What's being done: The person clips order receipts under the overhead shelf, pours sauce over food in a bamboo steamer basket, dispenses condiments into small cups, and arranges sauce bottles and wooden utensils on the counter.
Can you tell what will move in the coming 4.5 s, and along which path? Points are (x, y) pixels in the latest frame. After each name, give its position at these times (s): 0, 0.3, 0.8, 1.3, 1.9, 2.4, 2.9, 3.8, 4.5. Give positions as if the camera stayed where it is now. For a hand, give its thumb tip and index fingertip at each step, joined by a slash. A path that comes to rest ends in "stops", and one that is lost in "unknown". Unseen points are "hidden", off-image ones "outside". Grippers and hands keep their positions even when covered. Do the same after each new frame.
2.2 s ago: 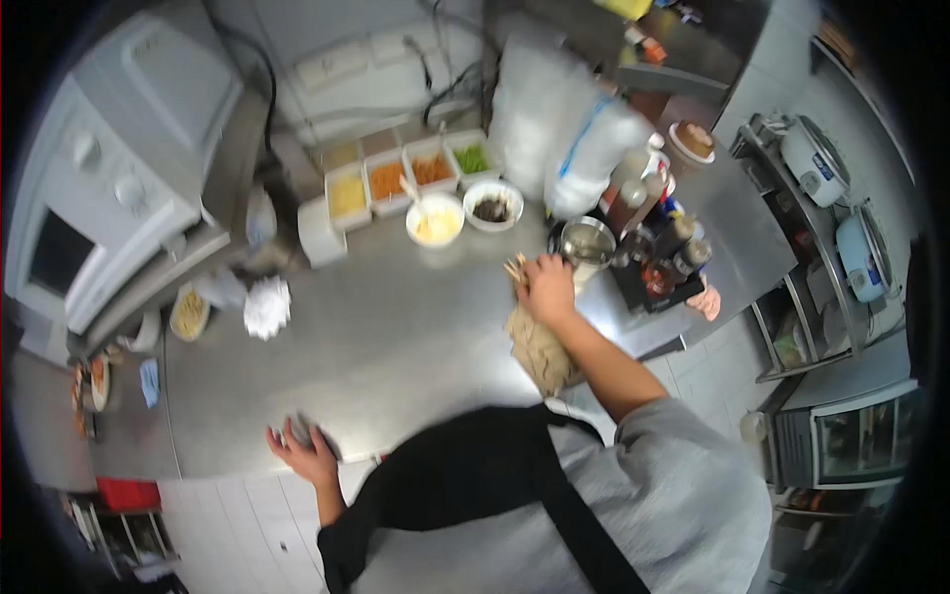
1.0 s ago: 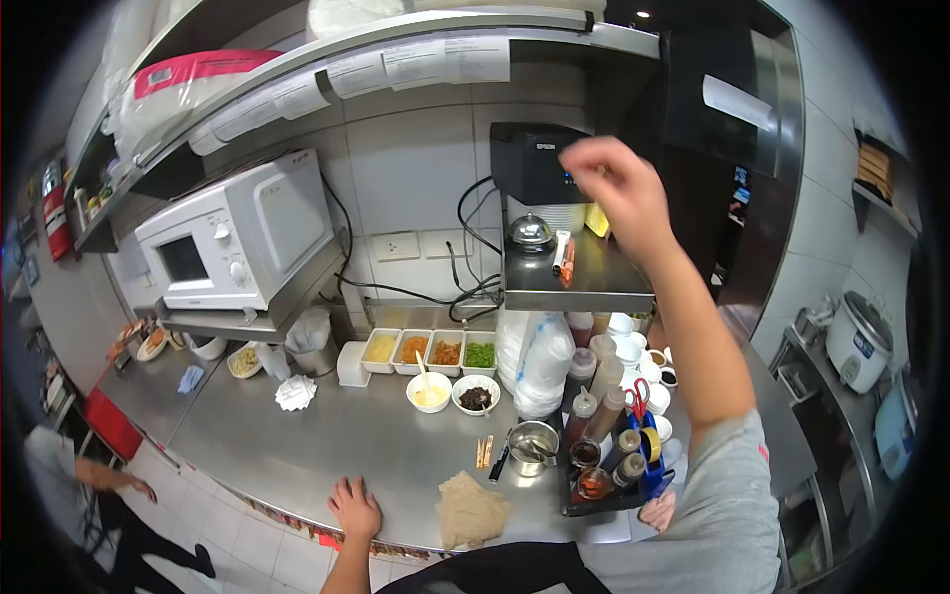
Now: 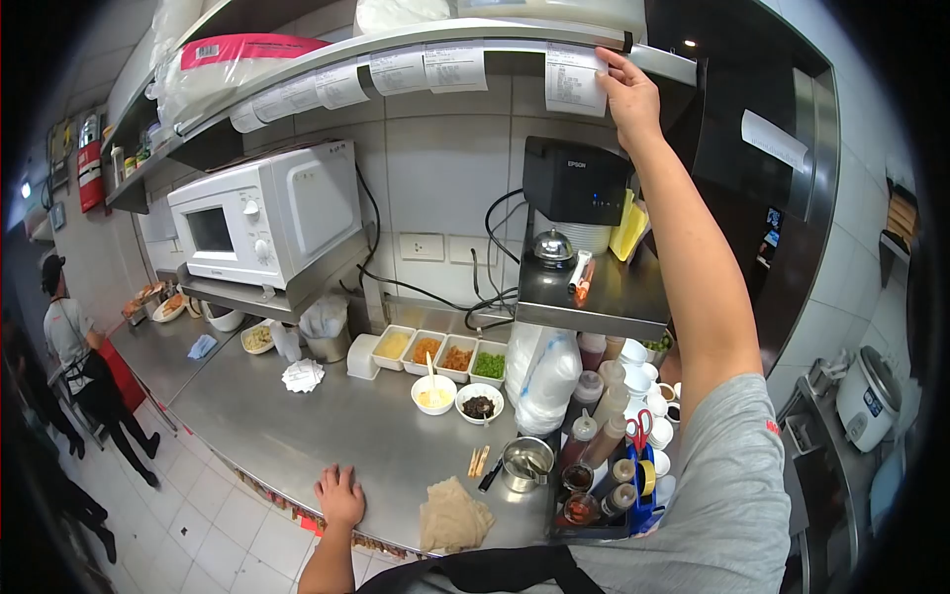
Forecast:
white order receipt: (456, 68) (456, 68) (450, 70) (515, 71) stops
white order receipt: (398, 71) (398, 71) (398, 71) (398, 71) (424, 71) (455, 67) stops
left hand: (357, 488)/(349, 469) (357, 487)/(349, 468) (356, 486)/(347, 469) (335, 474)/(325, 454) (282, 448)/(267, 434) (281, 449)/(266, 434) unknown
right hand: (596, 76)/(595, 54) (604, 84)/(601, 62) (479, 67)/(448, 46) (533, 56)/(502, 42) (420, 58)/(408, 50) (464, 49)/(442, 37) (803, 179)/(794, 160) (783, 401)/(788, 397) (665, 446)/(662, 435)

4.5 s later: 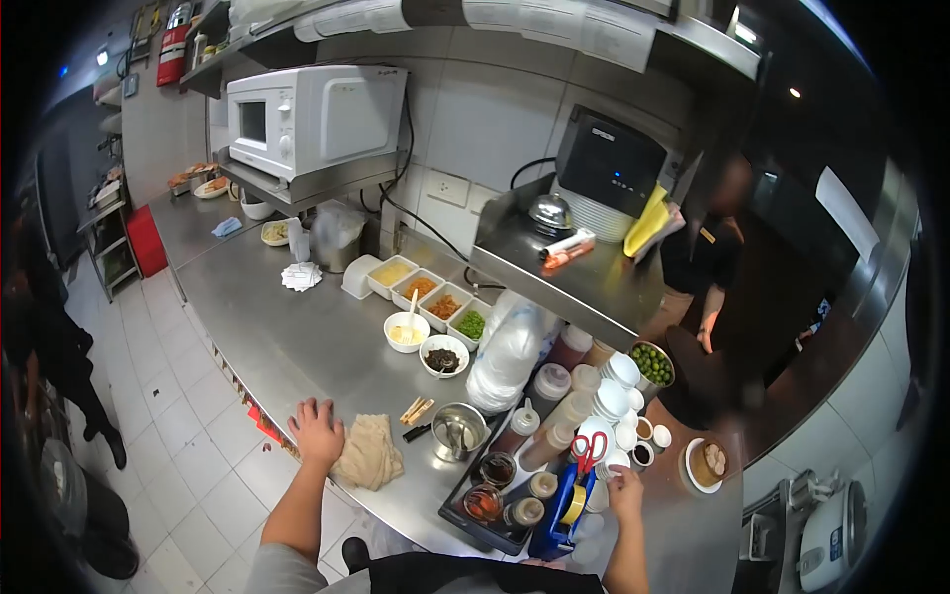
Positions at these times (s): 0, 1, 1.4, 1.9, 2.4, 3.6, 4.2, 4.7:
small white sauce cup: hidden hidden hidden hidden hidden (633, 457) (670, 468) (667, 460)
right hand: (611, 483)/(614, 470) (602, 474)/(600, 466) (603, 472)/(602, 466) (599, 469)/(600, 464) (632, 446)/(636, 441) (649, 456)/(653, 457) (679, 474)/(681, 474) (644, 391)/(660, 371)

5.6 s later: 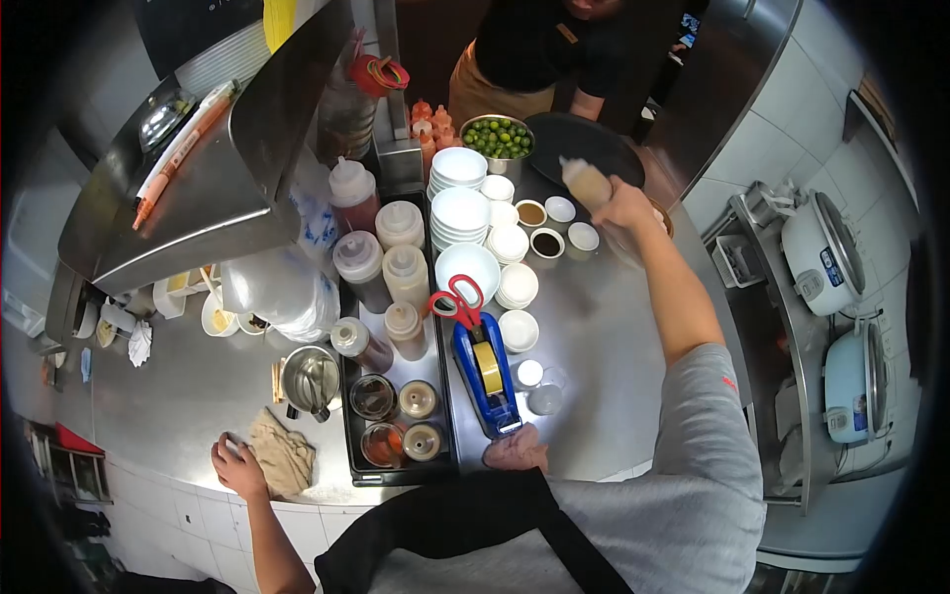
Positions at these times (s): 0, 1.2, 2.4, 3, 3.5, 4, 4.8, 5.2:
dark sauce squeeze bottle: (361, 267) (361, 267) (361, 267) (346, 266) (580, 260) (604, 276) (632, 245) (628, 241)
tan sauce squeeze bottle: (592, 189) (615, 219) (387, 184) (396, 169) stops
right hand: (601, 219)/(608, 186) (616, 217)/(615, 208) (358, 262)/(363, 210) (337, 291)/(335, 238) (579, 250)/(621, 192) (580, 283)/(615, 258) (631, 243)/(628, 230) (635, 255)/(626, 224)

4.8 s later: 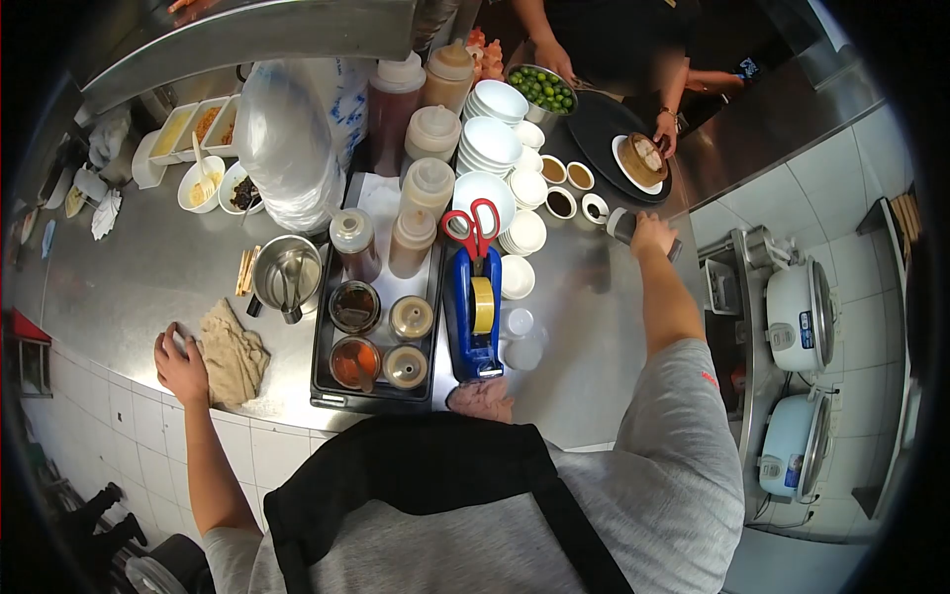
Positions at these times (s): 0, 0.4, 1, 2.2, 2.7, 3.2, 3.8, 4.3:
dark sauce squeeze bottle: (641, 233) (639, 228) (638, 227) (625, 233) (625, 250) stops
right hand: (643, 230)/(643, 218) (643, 243)/(643, 212) (641, 246)/(642, 210) (613, 236)/(634, 220) (609, 249)/(655, 248) (632, 249)/(676, 244) (638, 247)/(666, 231) (637, 249)/(662, 238)

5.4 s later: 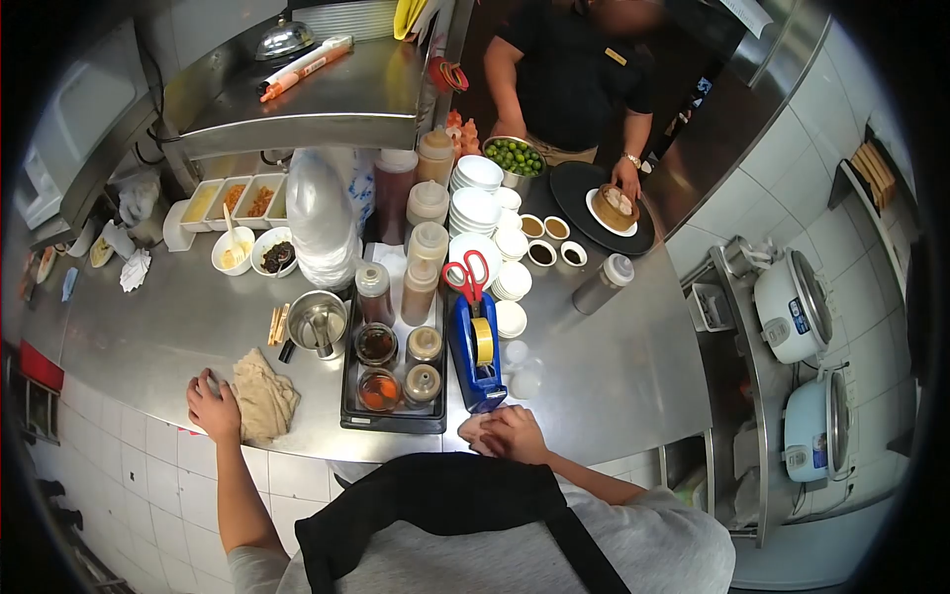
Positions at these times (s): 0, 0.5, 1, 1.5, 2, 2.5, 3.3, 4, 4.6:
dark sauce squeeze bottle: (603, 284) (603, 284) (605, 283) (639, 325) (686, 410) (686, 415) (613, 294) (610, 258) (615, 267)
right hand: (487, 441)/(486, 427) (599, 275)/(634, 251) (591, 274)/(623, 269) (633, 313)/(663, 319) (681, 391)/(706, 407) (676, 405)/(703, 420) (609, 313)/(627, 280) (617, 254)/(616, 245) (616, 279)/(621, 257)

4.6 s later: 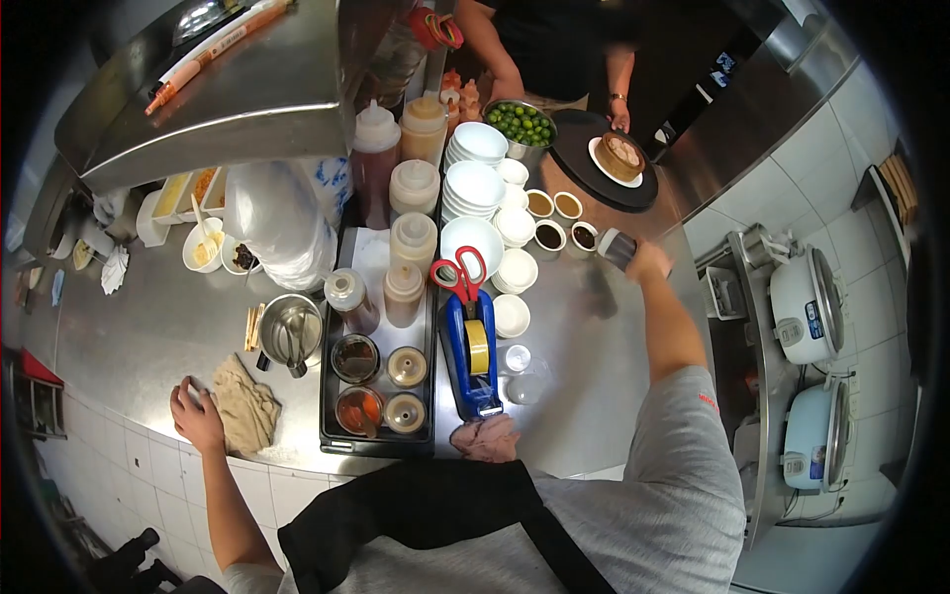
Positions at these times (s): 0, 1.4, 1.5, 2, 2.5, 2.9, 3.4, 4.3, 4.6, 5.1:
dark sauce squeeze bottle: (631, 255) (347, 184) (342, 183) (367, 220) stops
right hand: (632, 271)/(639, 246) (329, 235)/(371, 153) (337, 247)/(366, 159) (477, 253)/(517, 197) (619, 434)/(628, 424) (617, 427)/(627, 417) (618, 430)/(628, 422) (607, 339)/(608, 335) (621, 240)/(619, 245) (618, 228)/(609, 233)

